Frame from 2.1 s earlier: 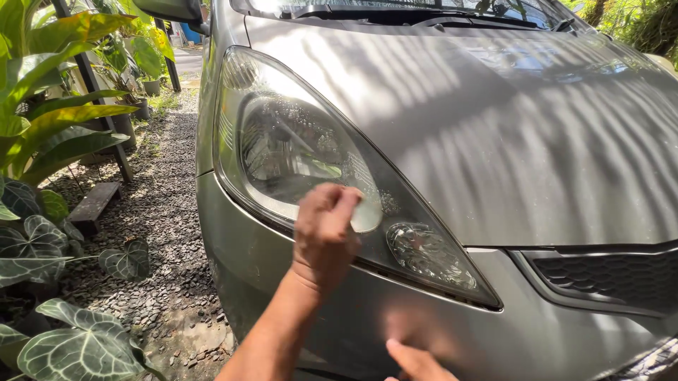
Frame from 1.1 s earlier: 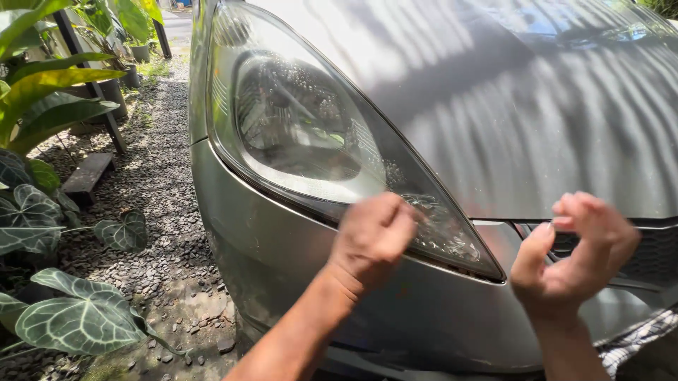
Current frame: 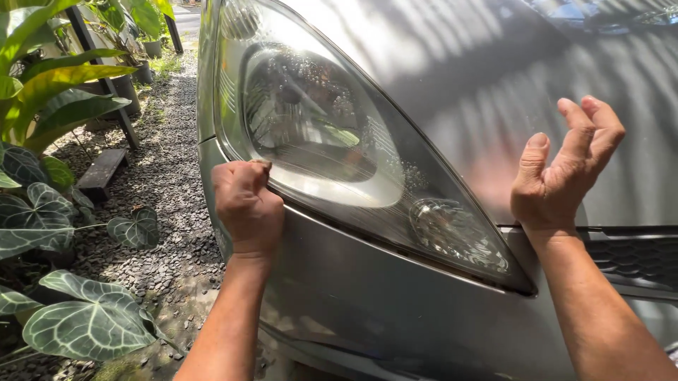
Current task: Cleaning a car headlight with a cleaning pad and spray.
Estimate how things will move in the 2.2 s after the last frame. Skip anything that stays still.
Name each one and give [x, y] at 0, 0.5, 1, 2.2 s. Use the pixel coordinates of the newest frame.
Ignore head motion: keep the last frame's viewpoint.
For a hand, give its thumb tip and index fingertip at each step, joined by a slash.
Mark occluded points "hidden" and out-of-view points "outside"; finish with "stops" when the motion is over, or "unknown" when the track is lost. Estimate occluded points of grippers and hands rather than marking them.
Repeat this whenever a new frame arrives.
small brown cleaning pad: [264, 164] [234, 131] [358, 116] hidden
left hand: [284, 187]/[287, 180] [244, 144]/[246, 139] [371, 151]/[382, 143] [444, 205]/[453, 201]
right hand: [537, 142]/[561, 112] [527, 139]/[549, 106] [545, 136]/[571, 108] [550, 133]/[575, 102]

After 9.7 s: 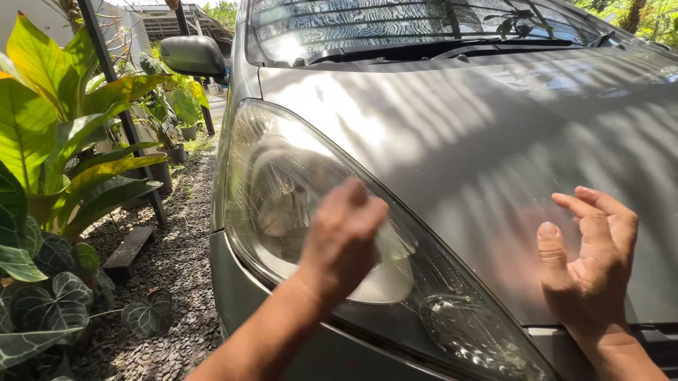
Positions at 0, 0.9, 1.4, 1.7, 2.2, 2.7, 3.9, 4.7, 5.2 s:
small brown cleaning pad: hidden hidden hidden [377, 287] [377, 299] [337, 294] [369, 316] [289, 233] [248, 191]
left hand: [348, 205]/[352, 213] [373, 271]/[382, 257] [328, 243]/[334, 232] [328, 268]/[338, 254] [333, 272]/[343, 265] [288, 268]/[296, 259] [353, 323]/[361, 304] [282, 245]/[289, 235] [264, 212]/[269, 214]
right hand: [539, 229]/[553, 203] [542, 299]/[531, 232] [506, 278]/[491, 202] [482, 283]/[472, 206] [470, 278]/[471, 212] [467, 279]/[467, 217] [466, 271]/[458, 213] [478, 270]/[462, 210] [476, 270]/[462, 212]

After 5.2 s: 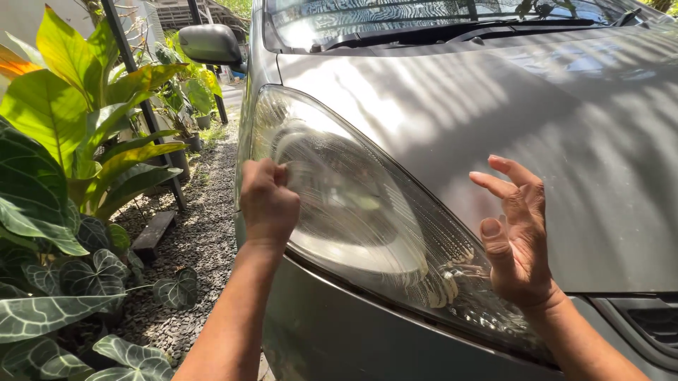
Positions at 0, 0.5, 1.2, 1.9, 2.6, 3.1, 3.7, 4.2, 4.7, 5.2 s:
small brown cleaning pad: [284, 167] hidden hidden hidden [287, 131] [276, 139] [267, 147] [265, 173] [307, 205] [373, 221]
left hand: [298, 186]/[301, 187] [300, 164]/[304, 162] [384, 199]/[390, 193] [383, 177]/[389, 174] [293, 150]/[298, 149] [275, 157]/[277, 154] [268, 162]/[269, 159] [271, 185]/[271, 186] [325, 233]/[330, 223] [405, 261]/[416, 242]
right hand: [483, 224]/[473, 180] [483, 221]/[475, 177] [491, 219]/[490, 169] [492, 220]/[482, 177] [491, 217]/[486, 181] [492, 220]/[513, 172] [489, 219]/[502, 177] [484, 217]/[482, 180] [508, 217]/[489, 177] [541, 213]/[498, 171]

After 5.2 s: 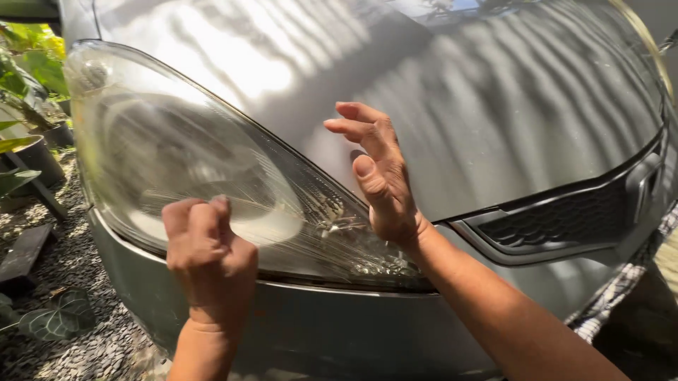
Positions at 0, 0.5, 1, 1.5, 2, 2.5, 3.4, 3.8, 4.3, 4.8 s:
small brown cleaning pad: [221, 201] [249, 211] [278, 221] [306, 231] [298, 248] [380, 269] [237, 175] [224, 164] [262, 223] [130, 119]
left hand: [269, 237]/[276, 214] [272, 208]/[279, 192] [248, 184]/[253, 182] [275, 257]/[260, 202] [142, 247]/[99, 228] [170, 247]/[131, 224] [171, 247]/[133, 224] [173, 246]/[142, 224] [176, 248]/[146, 226] [178, 252]/[152, 228]
right hand: [362, 162]/[336, 126] [452, 170]/[414, 125] [504, 335]/[474, 259] [319, 258]/[308, 233] [306, 248]/[289, 233] [384, 269]/[364, 259] [265, 185]/[250, 186] [231, 165]/[215, 161] [266, 203]/[248, 210] [145, 122]/[144, 120]

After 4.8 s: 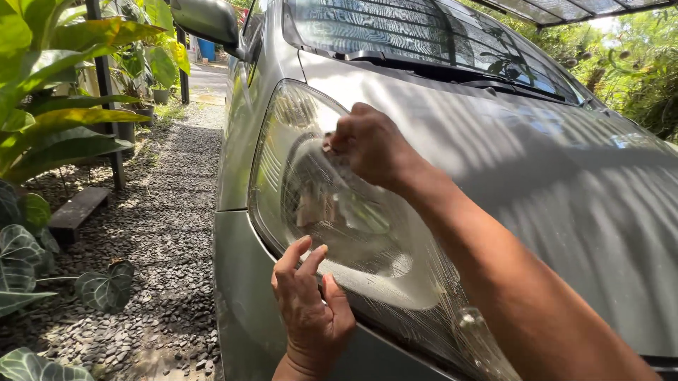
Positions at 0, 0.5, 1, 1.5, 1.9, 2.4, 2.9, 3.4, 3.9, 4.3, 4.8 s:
small brown cleaning pad: [331, 145] [326, 158] [401, 273] [303, 174] [274, 177] [286, 206] [263, 216] [323, 236] [315, 227] [377, 254] [460, 289]
left hand: [330, 279]/[322, 248] [326, 276]/[316, 245] [398, 308]/[396, 268] [317, 189]/[321, 182] [280, 203]/[289, 194] [295, 225]/[297, 220] [289, 246]/[296, 241] [333, 266]/[342, 257] [328, 252]/[333, 250] [443, 317]/[445, 320] [428, 297]/[445, 292]
right hand: [341, 151]/[341, 150] [332, 171]/[333, 168] [422, 307]/[410, 292] [516, 379]/[542, 377] outside outside [641, 313]/[630, 268] [593, 283]/[573, 229] [570, 279]/[553, 222] [558, 266]/[541, 217] [565, 271]/[559, 218]

